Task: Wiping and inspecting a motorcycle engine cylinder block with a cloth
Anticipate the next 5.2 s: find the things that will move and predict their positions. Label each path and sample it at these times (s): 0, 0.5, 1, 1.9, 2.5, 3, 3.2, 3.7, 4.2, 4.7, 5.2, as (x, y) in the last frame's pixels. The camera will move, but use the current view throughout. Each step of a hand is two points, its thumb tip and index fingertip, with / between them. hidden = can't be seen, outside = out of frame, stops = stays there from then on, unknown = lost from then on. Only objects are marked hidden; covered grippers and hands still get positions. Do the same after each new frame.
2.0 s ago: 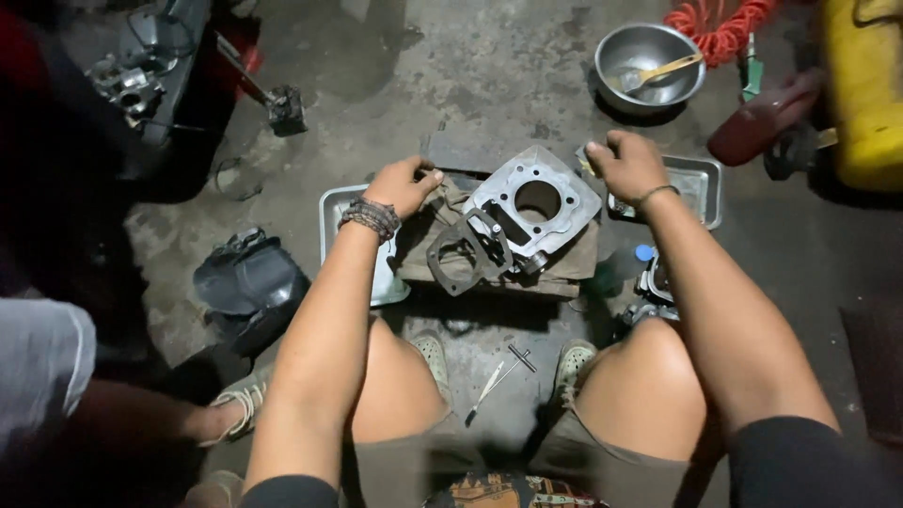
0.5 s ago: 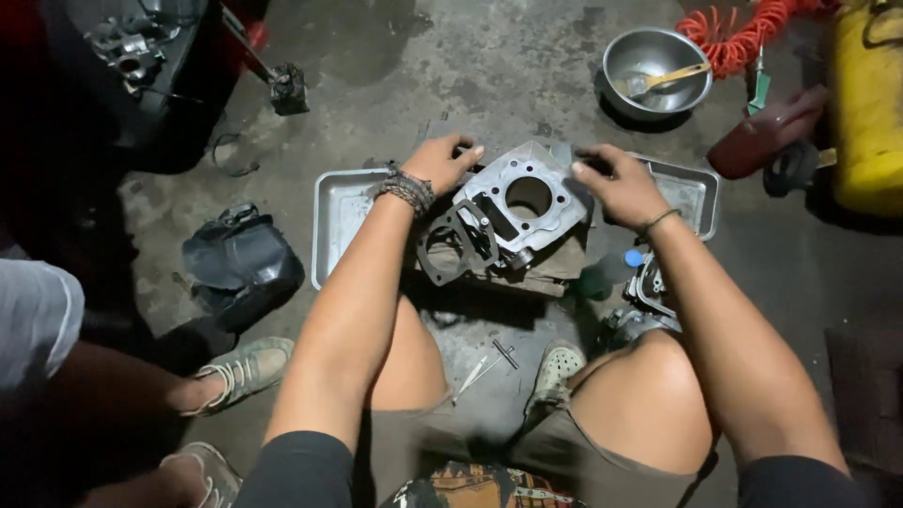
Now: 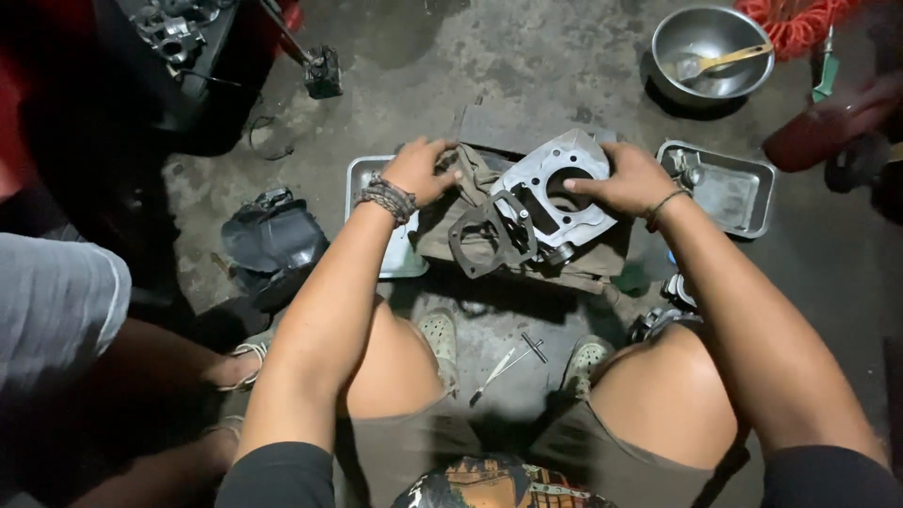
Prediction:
silver engine cylinder block with attached gasket: (559, 196) (557, 208) (594, 121) (552, 146) (541, 162) stops
grey-brown cloth rag: (564, 260) (552, 274) (524, 232) (530, 280) (540, 272) (536, 258) (539, 261) (537, 271) (542, 261) (589, 222) (570, 257)
left hand: (458, 176)/(453, 147) (468, 198)/(467, 182) (445, 203)/(444, 192) (487, 280)/(500, 274) (503, 232)/(509, 223) (533, 206)/(540, 203) (481, 222)/(481, 220) (547, 242)/(552, 225) (542, 204)/(545, 194) (583, 156)/(581, 139) (600, 189)/(612, 156)
right hand: (564, 192)/(587, 167) (571, 195)/(591, 172) (609, 127)/(622, 112) (571, 147)/(602, 125) (629, 138)/(646, 141) (591, 235)/(588, 214) (638, 207)/(631, 206) (596, 208)/(595, 206) (611, 237)/(587, 239) (668, 203)/(661, 223) (617, 186)/(592, 188)

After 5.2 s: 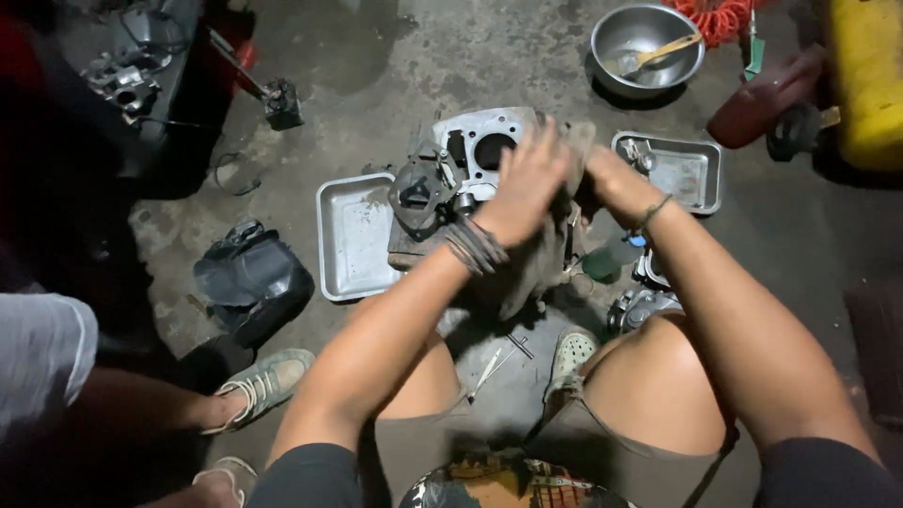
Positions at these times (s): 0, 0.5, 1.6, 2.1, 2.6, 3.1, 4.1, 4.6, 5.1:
silver engine cylinder block with attached gasket: (487, 152) (498, 158) (510, 148) (498, 154) (495, 165) (500, 167) stops
grey-brown cloth rag: (543, 247) (531, 265) (533, 256) (535, 252) (532, 261) (530, 263) (535, 265) (537, 258) (522, 261)
left hand: (563, 178)/(571, 146) (528, 197)/(487, 118) (530, 205)/(474, 116) (533, 198)/(477, 117) (528, 206)/(481, 122) (526, 208)/(486, 119) (515, 222)/(484, 120) stops
right hand: (579, 175)/(556, 179) (545, 208)/(576, 193) (528, 163)/(536, 146) (531, 150)/(532, 148) (518, 153)/(526, 141) (527, 162)/(540, 149) (539, 176)/(552, 164) (565, 180)/(570, 179) (534, 211)/(548, 200)

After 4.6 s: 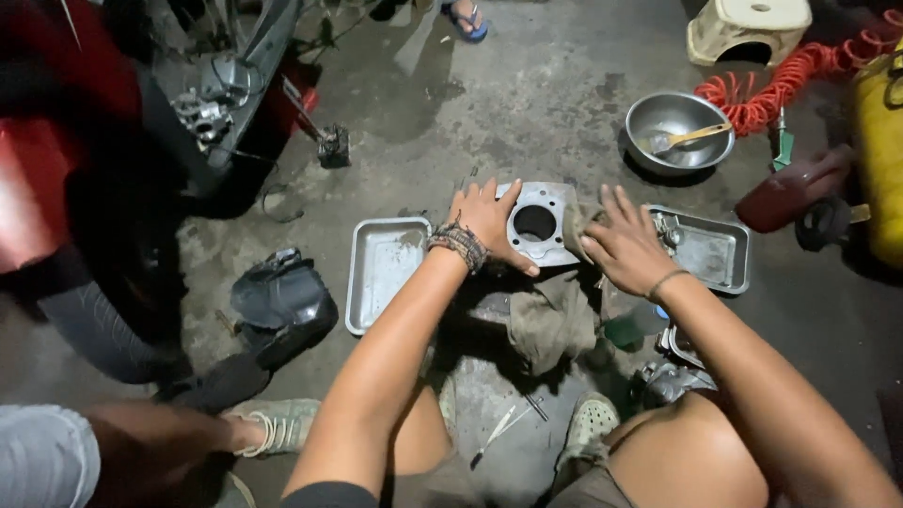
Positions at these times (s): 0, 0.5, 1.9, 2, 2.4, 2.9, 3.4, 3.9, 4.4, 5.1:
grey-brown cloth rag: (553, 313) (538, 315) (537, 322) (544, 314) (540, 319) (545, 315) (547, 310) (540, 317) (538, 328) (542, 332)
left hand: (535, 273)/(515, 179) (530, 274)/(515, 181) (519, 274)/(510, 184) (521, 276)/(508, 182) (516, 273)/(506, 181) (514, 270)/(507, 174) (511, 269)/(498, 174) (514, 268)/(494, 178) (513, 266)/(497, 177) (510, 261)/(501, 175)
right hand: (585, 242)/(590, 240) (554, 268)/(568, 258) (524, 296)/(540, 258) (549, 291)/(563, 257) (530, 298)/(542, 257) (543, 298)/(547, 263) (552, 295)/(545, 259) (543, 297)/(549, 263) (514, 296)/(529, 253) (520, 297)/(532, 245)

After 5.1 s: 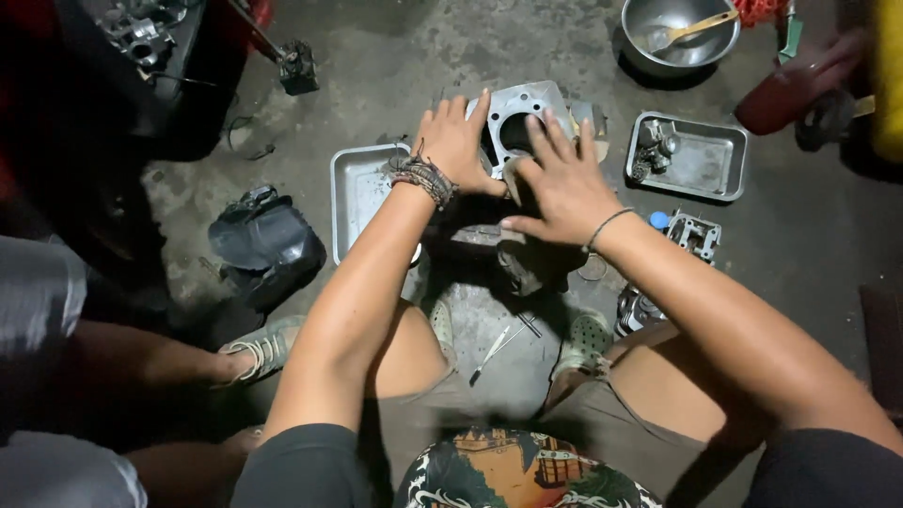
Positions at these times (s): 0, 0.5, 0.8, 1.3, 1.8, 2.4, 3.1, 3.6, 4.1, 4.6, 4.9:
silver engine cylinder block with attached gasket: (515, 131) (518, 132) (517, 134) (515, 135) (515, 145) (513, 144) (521, 147) (517, 147) (511, 151) (524, 149) (521, 152)
grey-brown cloth rag: (533, 260) (541, 239) (537, 243) (540, 242) (549, 237) (541, 244) (549, 248) (547, 245) (555, 248) (546, 245) (544, 247)
left hand: (499, 187)/(485, 88) (506, 193)/(480, 87) (503, 194)/(481, 93) (498, 194)/(484, 92) (499, 200)/(488, 99) (491, 197)/(469, 89) (499, 201)/(477, 93) (478, 166)/(472, 84) (546, 208)/(517, 170) (502, 212)/(502, 173) (500, 215)/(506, 172)
right hand: (509, 224)/(521, 166) (572, 196)/(580, 171) (556, 198)/(560, 156) (555, 213)/(579, 168) (525, 113)/(540, 126) (557, 179)/(563, 154) (533, 128)/(551, 134) (573, 162)/(601, 174) (524, 117)/(544, 128) (572, 153)/(580, 172) (539, 110)/(557, 120)

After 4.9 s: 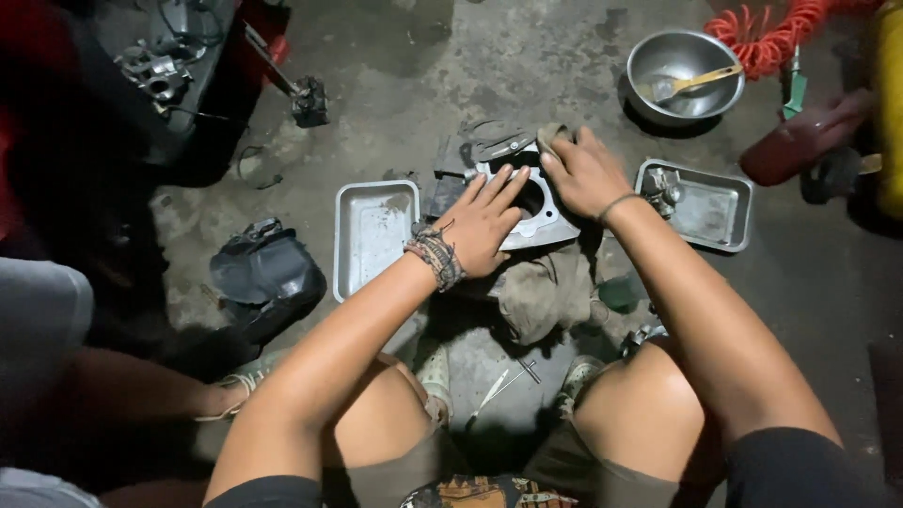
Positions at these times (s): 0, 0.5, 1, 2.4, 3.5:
silver engine cylinder block with attached gasket: (523, 199) (529, 198) (518, 203) (509, 185) (510, 186)
left hand: (501, 259)/(508, 218) (538, 261)/(512, 215) (524, 261)/(523, 220) (540, 234)/(514, 208) (531, 234)/(518, 206)
right hand: (542, 159)/(559, 169) (568, 162)/(580, 175) (584, 197)/(610, 218) (576, 209)/(582, 188) (589, 211)/(589, 183)

